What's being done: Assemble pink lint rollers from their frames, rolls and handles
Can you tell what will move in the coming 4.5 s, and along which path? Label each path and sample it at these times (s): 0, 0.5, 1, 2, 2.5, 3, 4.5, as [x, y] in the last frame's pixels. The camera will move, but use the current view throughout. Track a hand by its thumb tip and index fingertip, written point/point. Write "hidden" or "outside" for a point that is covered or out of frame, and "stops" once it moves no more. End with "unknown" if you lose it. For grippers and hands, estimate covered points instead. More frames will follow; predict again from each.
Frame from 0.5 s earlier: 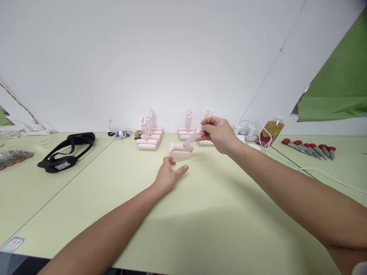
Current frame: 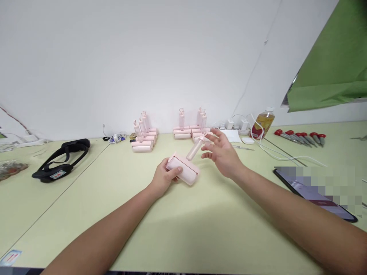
pink lint roller frame with handle: [190, 158] [199, 165] [234, 142] [203, 179] [194, 219] [195, 223] [183, 225]
white lint roll: hidden [187, 171] [220, 143] [187, 170] [191, 190] [193, 194] [190, 179]
translucent pink roller cover: [181, 173] [176, 174] [185, 159] [208, 156] stops
left hand: [182, 167]/[177, 163] [183, 166]/[179, 162] [188, 162]/[185, 150] [199, 166]/[195, 165] [198, 201]/[200, 194] [201, 206]/[201, 200] [192, 181]/[190, 171]
right hand: [205, 144]/[211, 131] [195, 167]/[192, 166] [230, 139]/[228, 140] [205, 183]/[200, 175] [200, 196]/[201, 186] [201, 201]/[207, 190] [205, 179]/[199, 172]

